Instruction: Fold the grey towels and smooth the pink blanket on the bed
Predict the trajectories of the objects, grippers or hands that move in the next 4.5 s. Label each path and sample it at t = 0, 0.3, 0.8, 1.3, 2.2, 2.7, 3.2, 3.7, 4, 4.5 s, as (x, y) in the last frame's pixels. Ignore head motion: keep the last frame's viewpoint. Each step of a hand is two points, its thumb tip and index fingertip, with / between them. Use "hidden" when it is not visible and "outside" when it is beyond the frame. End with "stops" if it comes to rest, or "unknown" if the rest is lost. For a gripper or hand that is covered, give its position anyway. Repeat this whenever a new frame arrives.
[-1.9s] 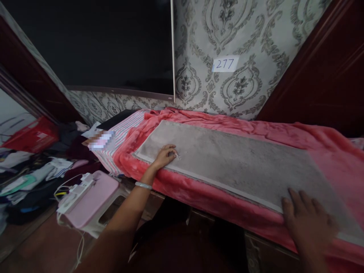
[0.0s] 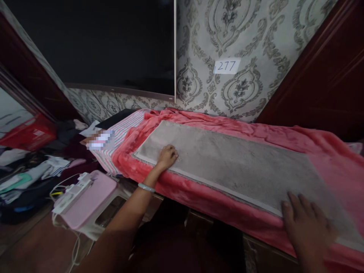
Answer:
left hand: (176, 155)/(177, 155) (178, 152)/(179, 144) (186, 159)/(184, 147) (186, 156)/(184, 145) (189, 157)/(185, 146) (190, 158)/(187, 147) (217, 173)/(218, 160) (215, 172)/(216, 160) (215, 170)/(217, 159) (210, 159)/(210, 150)
right hand: (287, 202)/(290, 191) (287, 203)/(290, 191) (282, 195)/(283, 187) (301, 196)/(305, 186) (251, 182)/(252, 171) (251, 184)/(253, 173) (249, 182)/(250, 172) (255, 165)/(258, 156) (256, 166)/(260, 157) (257, 168)/(260, 159)

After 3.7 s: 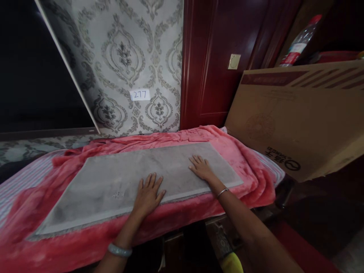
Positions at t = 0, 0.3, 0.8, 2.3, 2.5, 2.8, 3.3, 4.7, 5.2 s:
grey towel: (149, 176) (149, 176) (149, 176) (156, 181) (163, 178) (180, 174) (179, 173) (181, 171) (182, 172)
left hand: (163, 190)/(161, 178) (162, 188)/(161, 177) (155, 180)/(154, 171) (81, 178)/(81, 181) (125, 154)/(124, 158) (167, 171)/(167, 172) (176, 193)/(178, 182) (130, 186)/(134, 184) (137, 186)/(137, 191)
right hand: (188, 167)/(188, 158) (189, 166)/(190, 158) (191, 168)/(191, 160) (191, 169)/(190, 161) (191, 168)/(191, 161) (191, 168)/(190, 160) (191, 168)/(190, 160) (179, 161)/(176, 157) (181, 173)/(181, 163)

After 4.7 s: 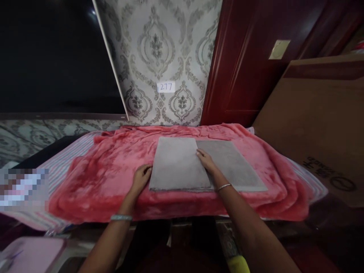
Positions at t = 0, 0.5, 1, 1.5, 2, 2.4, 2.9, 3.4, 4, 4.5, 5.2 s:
left hand: (151, 169)/(154, 168) (156, 170)/(155, 174) (156, 168)/(156, 173) (157, 170)/(157, 173) (157, 168)/(156, 173) (156, 169)/(156, 173) (155, 169)/(155, 173) (165, 160)/(162, 151) (172, 168)/(172, 157) (170, 151)/(170, 146) (160, 143)/(161, 141)
right hand: (196, 155)/(194, 150) (197, 166)/(198, 156) (200, 166)/(200, 159) (200, 166)/(200, 160) (200, 164)/(199, 158) (202, 169)/(200, 160) (201, 170)/(200, 162) (182, 158)/(183, 148) (180, 143)/(183, 137) (182, 146)/(186, 141) (183, 146)/(187, 142)

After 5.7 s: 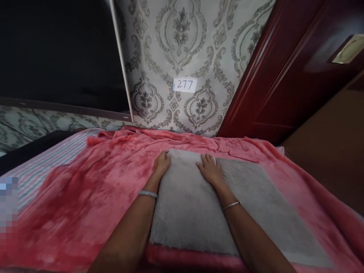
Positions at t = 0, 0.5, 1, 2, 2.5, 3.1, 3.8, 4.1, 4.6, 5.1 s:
left hand: (169, 156)/(168, 151) (167, 156)/(165, 148) (167, 156)/(167, 150) (169, 153)/(170, 150) (173, 149)/(173, 152) (172, 150)/(172, 150) (171, 149)/(170, 148) (171, 152)/(170, 146) (185, 166)/(184, 153) (196, 185)/(192, 168)
right hand: (198, 162)/(201, 155) (177, 162)/(175, 153) (201, 160)/(202, 152) (206, 170)/(208, 161) (206, 169)/(207, 159) (213, 166)/(210, 158) (216, 166)/(213, 159) (216, 167)/(214, 158) (216, 167)/(215, 160) (221, 191)/(223, 174)

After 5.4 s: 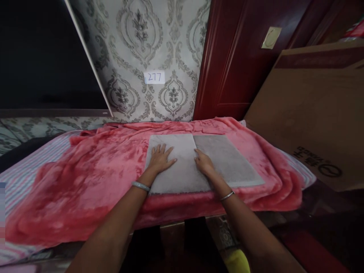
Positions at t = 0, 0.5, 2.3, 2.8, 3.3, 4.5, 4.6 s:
grey towel: (198, 162) (198, 162) (197, 162) (187, 161) (175, 161) (179, 161) (178, 160)
left hand: (176, 160)/(172, 148) (176, 159)/(172, 147) (173, 158)/(171, 147) (173, 158)/(170, 147) (169, 157)/(168, 147) (170, 152)/(168, 149) (168, 150)/(168, 149)
right hand: (195, 158)/(195, 150) (198, 160)/(197, 152) (238, 154)/(237, 154) (210, 136)/(204, 134) (171, 158)/(168, 158) (205, 163)/(203, 157) (204, 162)/(203, 156)

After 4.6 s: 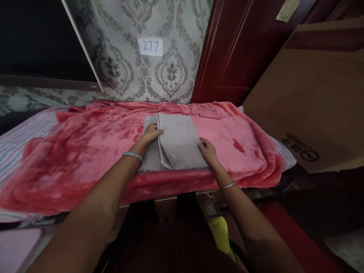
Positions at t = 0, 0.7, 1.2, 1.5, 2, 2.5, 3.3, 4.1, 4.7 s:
left hand: (163, 131)/(163, 130) (164, 141)/(160, 140) (160, 149)/(159, 146) (171, 153)/(171, 139) (172, 160)/(172, 148) (171, 161)/(171, 148) (168, 161)/(169, 150) stops
right hand: (198, 144)/(197, 139) (179, 152)/(179, 143) (170, 156)/(169, 146) (172, 156)/(169, 146) (177, 143)/(174, 134) (175, 131)/(176, 124) (161, 132)/(160, 125) (158, 124)/(159, 119) (166, 121)/(167, 114)

